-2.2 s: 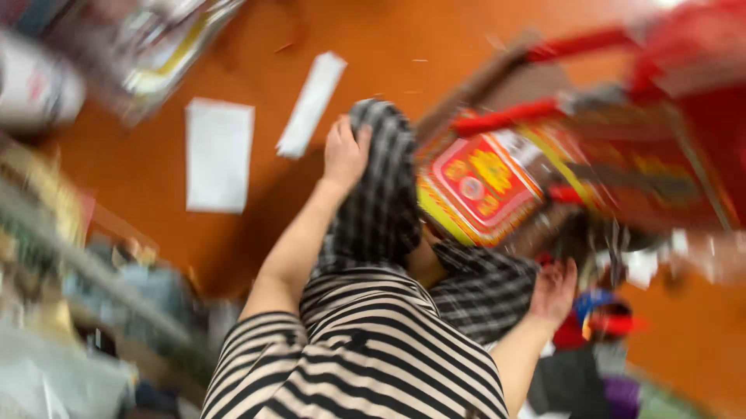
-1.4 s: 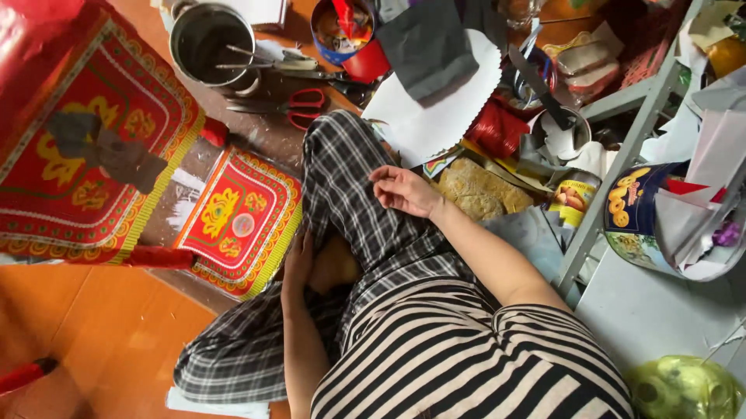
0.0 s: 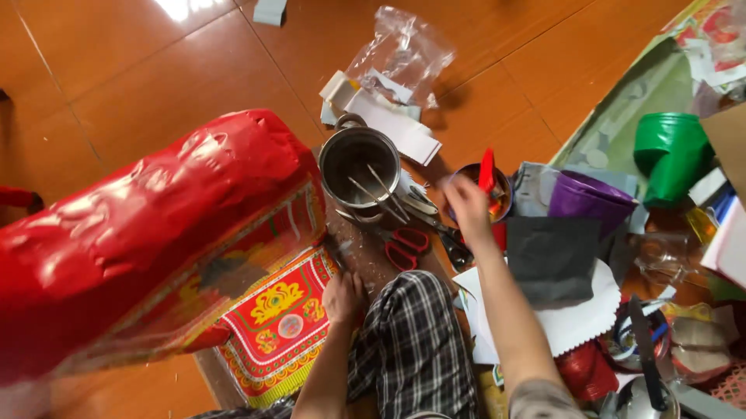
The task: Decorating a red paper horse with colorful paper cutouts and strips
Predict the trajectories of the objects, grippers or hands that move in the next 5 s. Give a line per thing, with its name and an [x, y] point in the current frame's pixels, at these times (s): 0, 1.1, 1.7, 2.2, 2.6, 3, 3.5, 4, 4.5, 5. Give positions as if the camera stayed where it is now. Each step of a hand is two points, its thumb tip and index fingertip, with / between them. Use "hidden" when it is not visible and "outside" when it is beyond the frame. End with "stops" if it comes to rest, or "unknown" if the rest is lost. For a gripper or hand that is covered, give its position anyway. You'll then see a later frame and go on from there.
yellow paper sheet with white back and zigzag edge: [339, 91] [328, 95] [336, 100] [340, 96] [338, 106] [346, 83] [353, 38] [383, 47] [438, 135] [352, 362]
left hand: [357, 277]/[350, 287] [352, 293]/[347, 302] [353, 293]/[348, 303] [356, 295]/[351, 304] [356, 295]/[351, 305] [355, 294]/[350, 304] [355, 296]/[350, 305] [351, 293]/[347, 302] [352, 288]/[346, 297] [327, 312]/[346, 296]
right hand: [445, 189]/[438, 193] [354, 107]/[338, 101] [371, 106]/[357, 105] [358, 110]/[358, 114] [345, 111]/[330, 90] [353, 68]/[344, 67] [380, 11]/outside [426, 48]/[429, 34] [474, 125]/[478, 111] [357, 335]/[353, 330]

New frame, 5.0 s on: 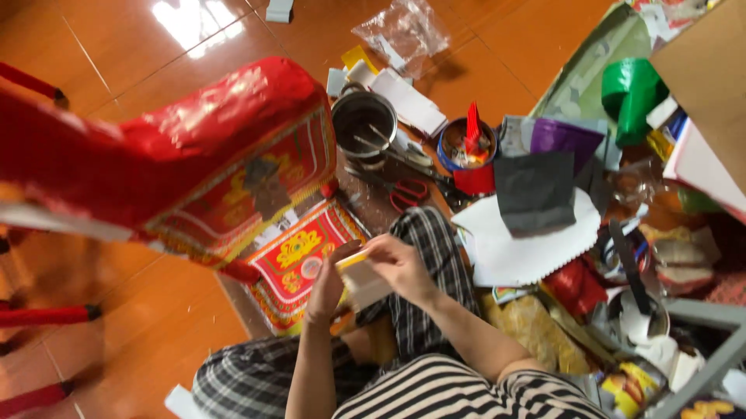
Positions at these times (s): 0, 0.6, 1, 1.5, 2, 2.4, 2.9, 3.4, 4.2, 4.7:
yellow paper sheet with white back and zigzag edge: [362, 279] [307, 343] [317, 386] [317, 356] [322, 337] [327, 277] [327, 278] [323, 270] [320, 271] [328, 272]
left hand: [334, 255]/[351, 242] [271, 345]/[270, 333] outside [267, 409]/[246, 402] [305, 350]/[303, 349] [321, 274]/[318, 270] [311, 276]/[313, 269] [319, 276]/[319, 269] [282, 252]/[286, 256] [285, 294]/[283, 302]
right hand: [366, 262]/[363, 254] [345, 313]/[344, 314] [359, 265]/[354, 263] [369, 254]/[370, 248] [368, 238]/[373, 232] [344, 273]/[341, 267] [342, 283]/[338, 274] [331, 270]/[334, 258] [367, 313]/[365, 309] [377, 245]/[374, 245]

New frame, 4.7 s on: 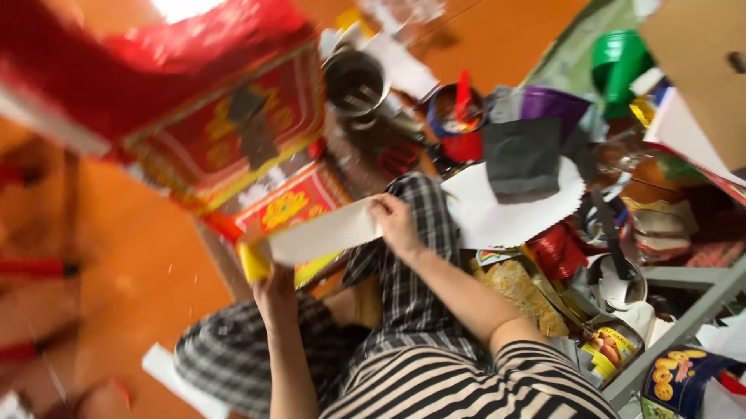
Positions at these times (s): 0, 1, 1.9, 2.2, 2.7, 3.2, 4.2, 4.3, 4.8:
yellow paper sheet with white back and zigzag edge: [317, 236] [312, 252] [300, 256] [302, 253] [304, 250] [293, 243] [319, 255] [317, 266] [329, 268]
red-handled scissors: [394, 155] [394, 155] [380, 134] [397, 168] [412, 251] [399, 280] [366, 289] [368, 291] [360, 250]
left hand: [273, 258]/[271, 266] [311, 253]/[314, 247] [290, 265]/[277, 245] [287, 260]/[269, 236] [294, 250]/[267, 221] [284, 247]/[252, 218] [306, 272]/[293, 240] [308, 273]/[295, 240] [323, 287]/[302, 245]
right hand: [368, 209]/[365, 209] [338, 199]/[342, 199] [392, 144]/[391, 124] [400, 192]/[397, 155] [416, 271]/[398, 257] [430, 301]/[388, 289] [386, 278]/[364, 292] [380, 282]/[377, 306] [337, 276]/[335, 243]

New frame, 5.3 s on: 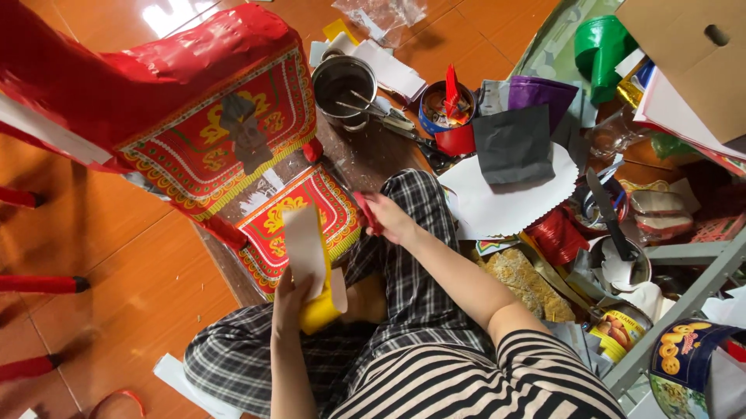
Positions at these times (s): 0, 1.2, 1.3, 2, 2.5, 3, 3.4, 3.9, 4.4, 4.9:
yellow paper sheet with white back and zigzag edge: [319, 300] [325, 292] [330, 287] [333, 283] [333, 285] [333, 286] [333, 285] [349, 246] [359, 237] [360, 228]
narrow white-backed paper strip: [303, 242] [298, 252] [301, 249] [298, 246] [302, 249] [304, 252] [302, 253] [298, 258] [288, 242] [304, 235]
red-handled scissors: [357, 200] [385, 187] stops
left hand: [311, 277]/[297, 258] [302, 265]/[297, 253] [307, 260]/[301, 248] [309, 264]/[309, 252] [313, 269]/[312, 260] [314, 269]/[313, 261] [314, 272]/[314, 263] [316, 274]/[304, 268] [291, 248]/[269, 230] [314, 249]/[300, 242]
right hand: [360, 197]/[360, 196] [331, 216]/[335, 208] [323, 251]/[320, 248] [345, 270]/[319, 259] [332, 265]/[322, 253] [336, 264]/[326, 252] [338, 260]/[325, 251] [366, 216]/[350, 203] [375, 221]/[368, 205] [368, 217]/[362, 200]

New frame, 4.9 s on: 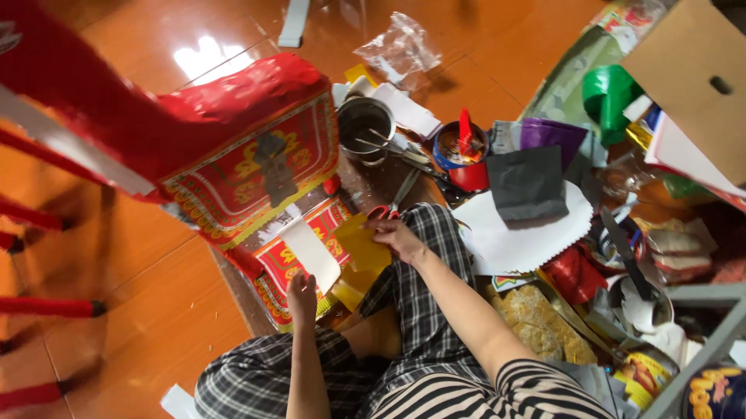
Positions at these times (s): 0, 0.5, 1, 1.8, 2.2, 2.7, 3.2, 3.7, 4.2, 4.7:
yellow paper sheet with white back and zigzag edge: [361, 250] [355, 260] [349, 270] [313, 285] [311, 313] [287, 326] [299, 324] [304, 321] [312, 326] [314, 324]
left hand: [316, 270]/[302, 263] [361, 288]/[363, 292] [349, 298]/[346, 288] [312, 306]/[315, 313] [281, 312]/[289, 314] [230, 328]/[239, 321] [241, 333]/[236, 317] [232, 322]/[237, 313] [284, 314]/[275, 311] [288, 323]/[278, 310]
right hand: [369, 239]/[364, 223] [361, 254]/[353, 239] [367, 259]/[358, 243] [343, 293]/[327, 285] [319, 292]/[306, 279] [310, 326]/[302, 318] [325, 324]/[310, 311] [329, 321]/[306, 303] [309, 320]/[295, 292] [298, 301]/[292, 303]

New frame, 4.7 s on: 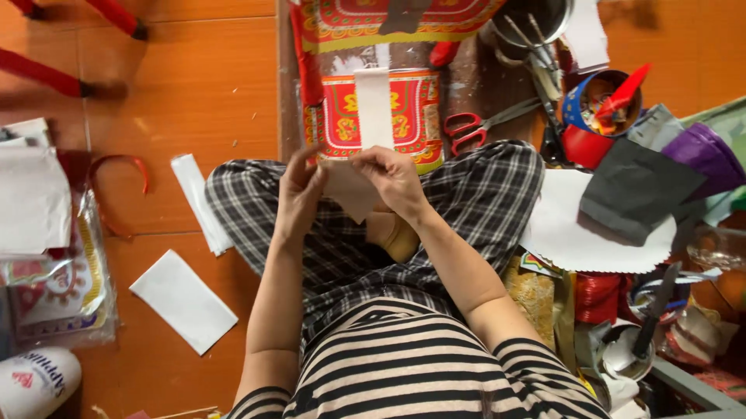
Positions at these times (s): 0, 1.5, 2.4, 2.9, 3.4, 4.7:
yellow paper sheet with white back and zigzag edge: [350, 189] [172, 393] hidden hidden hidden hidden
narrow white-backed paper strip: [374, 109] [374, 109] [374, 109] [374, 109] [374, 109] [391, 144]
red-handled scissors: [484, 126] [484, 126] [484, 126] [484, 126] [470, 121] [516, 148]
left hand: [331, 175]/[327, 155] [180, 321]/[156, 325] unknown
right hand: [357, 163]/[351, 162] [421, 153]/[425, 151] [487, 134]/[497, 119] [551, 152]/[565, 153] [468, 123]/[473, 120] [404, 171]/[407, 167]

